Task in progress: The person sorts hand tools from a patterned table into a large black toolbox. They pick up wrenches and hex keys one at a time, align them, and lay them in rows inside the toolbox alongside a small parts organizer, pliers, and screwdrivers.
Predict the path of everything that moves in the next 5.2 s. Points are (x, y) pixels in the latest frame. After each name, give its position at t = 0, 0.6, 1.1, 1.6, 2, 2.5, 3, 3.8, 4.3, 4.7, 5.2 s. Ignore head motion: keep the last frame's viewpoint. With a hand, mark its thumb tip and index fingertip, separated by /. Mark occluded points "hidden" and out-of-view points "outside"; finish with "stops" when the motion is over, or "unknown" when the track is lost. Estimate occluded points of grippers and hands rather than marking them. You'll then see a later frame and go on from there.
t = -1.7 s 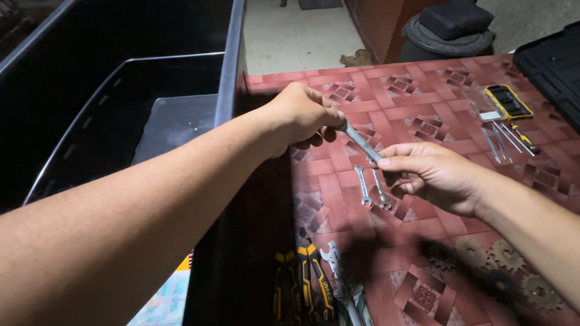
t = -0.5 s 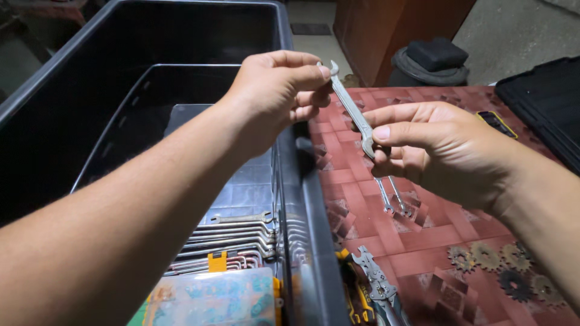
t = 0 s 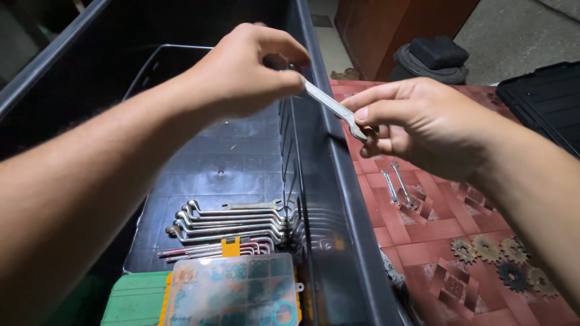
dull steel open-end wrench: (324, 100) (273, 91) (240, 106) (246, 157) (256, 184) (255, 187) (252, 175) (252, 175) (253, 185) (253, 190) (251, 192)
left hand: (304, 80)/(312, 56) (284, 93)/(280, 100) (253, 99)/(254, 111) (253, 154)/(253, 162) (260, 184)/(261, 185) (257, 188)/(258, 189) (257, 177)/(257, 182) (247, 172)/(236, 157) (248, 179)/(239, 176) (246, 191)/(235, 193) (244, 193)/(242, 193)
right hand: (359, 114)/(340, 113) (335, 70)/(320, 90) (357, 85)/(340, 95) (397, 161)/(390, 168) (408, 192)/(399, 196) (408, 201)/(401, 205) (406, 199)/(399, 204) (402, 199)/(398, 207) (405, 204)/(396, 207) stops

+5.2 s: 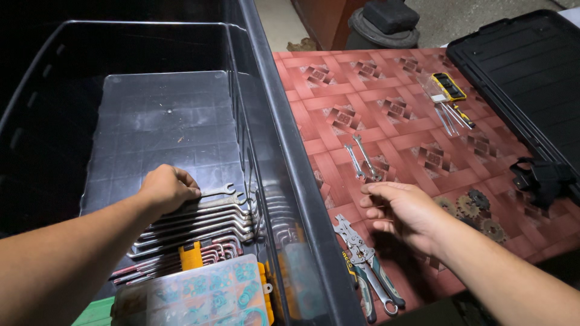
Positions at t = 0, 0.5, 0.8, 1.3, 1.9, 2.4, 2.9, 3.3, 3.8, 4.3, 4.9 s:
shiny medium open-end wrench: (365, 156) (365, 156) (365, 156) (365, 156) (381, 165) (413, 130) (418, 113) (408, 87) (378, 81) (376, 74) (155, 20)
left hand: (198, 194)/(196, 193) (198, 194)/(202, 190) (200, 192)/(200, 187) (273, 64)/(273, 57) (387, 103)/(377, 105) (390, 115)/(378, 127) (386, 76)/(388, 86) (382, 60)/(380, 76) (350, 39)/(360, 59) (349, 43)/(360, 62) outside/(177, 18)
right hand: (373, 188)/(365, 191) (373, 188)/(363, 192) (376, 188)/(370, 192) (379, 177)/(381, 180) (379, 181)/(387, 181) (412, 148)/(409, 154) (410, 137)/(403, 138) (404, 110)/(400, 104) (388, 105)/(375, 112) stops

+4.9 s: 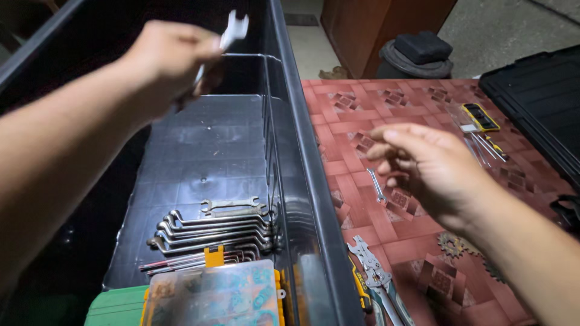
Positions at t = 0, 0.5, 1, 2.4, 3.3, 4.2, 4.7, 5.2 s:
shiny medium open-end wrench: (208, 62) (224, 184) (228, 192) (220, 197) stops
small shiny open-end wrench: (376, 185) (376, 185) (376, 185) (376, 185) (374, 193) (415, 128) stops
left hand: (217, 45)/(223, 59) (226, 189)/(228, 181) (230, 193)/(232, 189) (247, 131)/(245, 124) (403, 132)/(393, 130) (433, 124)/(427, 136) (412, 137)/(413, 141) (408, 126)/(406, 139)
right hand: (390, 134)/(378, 138) (411, 206)/(401, 208) (401, 205)/(393, 211) (387, 203)/(385, 206) (374, 207)/(382, 209) (437, 128)/(438, 118) (446, 130)/(447, 106) (459, 115)/(441, 130)

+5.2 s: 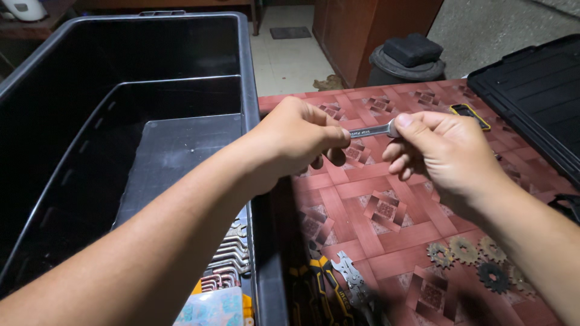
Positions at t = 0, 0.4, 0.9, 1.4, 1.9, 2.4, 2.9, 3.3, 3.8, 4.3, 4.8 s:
small shiny open-end wrench: (364, 132) (337, 102) (202, 84) (137, 151) (175, 200) (184, 209) (188, 210) (187, 210) (174, 209) (174, 209) hidden
left hand: (346, 137)/(349, 149) (330, 98)/(329, 107) (229, 70)/(247, 78) (161, 147)/(158, 155) (183, 195)/(186, 198) (192, 205)/(188, 210) (194, 211)/(187, 212) (194, 213)/(189, 213) (195, 195)/(190, 192) (244, 97)/(245, 99) (378, 184)/(361, 187)
right hand: (404, 120)/(391, 135) (390, 111)/(382, 126) (299, 104)/(289, 127) (314, 138)/(305, 151) (368, 203)/(356, 209) (357, 203)/(346, 209) (360, 212)/(348, 218) (359, 212)/(348, 217) (373, 210)/(364, 214) (402, 220)/(393, 225) (399, 279)/(399, 281)

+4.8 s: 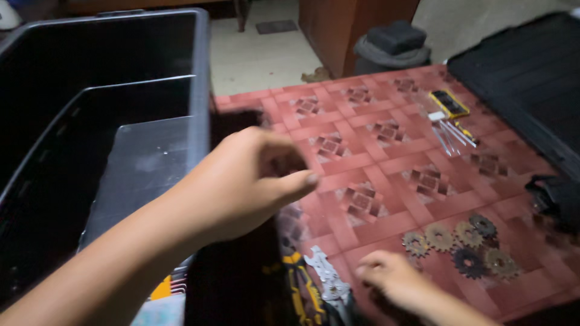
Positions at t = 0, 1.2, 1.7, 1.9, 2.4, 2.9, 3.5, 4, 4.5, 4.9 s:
wire stripper with teal-grey handles: (335, 290) (378, 230) (398, 188) (393, 190) (394, 168) (399, 162) (395, 168) stops
left hand: (310, 184)/(300, 186) (363, 238)/(359, 244) (402, 204)/(401, 208) (403, 202)/(401, 207) (402, 179)/(399, 178) (412, 174)/(407, 176) (357, 208)/(353, 208) (308, 254)/(303, 252) (306, 274)/(302, 270) (313, 274)/(314, 274)
right hand: (362, 272)/(362, 273) (397, 239)/(399, 245) (412, 195)/(411, 202) (409, 200)/(404, 201) (405, 176)/(406, 174) (407, 174)/(411, 173) (404, 183)/(409, 172) (344, 267)/(347, 264) (339, 310)/(354, 297) (332, 303)/(343, 301)

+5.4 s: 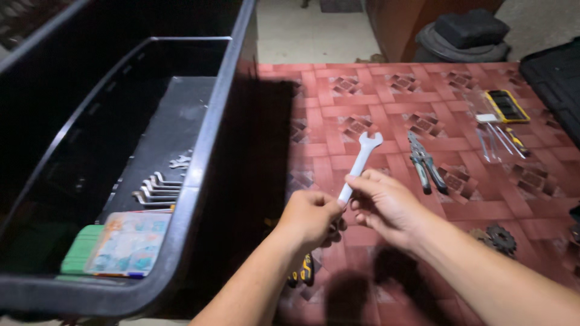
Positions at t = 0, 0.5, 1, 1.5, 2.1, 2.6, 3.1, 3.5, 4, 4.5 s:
large matte silver combination wrench: (350, 183) (269, 79) (140, 56) (176, 143) (191, 158) (186, 156) (197, 146) (195, 148) stops
left hand: (343, 202)/(344, 216) (208, 67)/(216, 92) (92, 63)/(105, 62) (158, 147)/(163, 144) (170, 162)/(178, 153) (170, 160)/(174, 155) (182, 148)/(189, 140) (180, 149)/(187, 142) stops
right hand: (350, 177)/(356, 185) (356, 60)/(350, 77) (152, 34)/(158, 48) (137, 58)/(154, 57) (125, 74)/(141, 68) (131, 98)/(143, 94) (151, 103)/(164, 106) stops

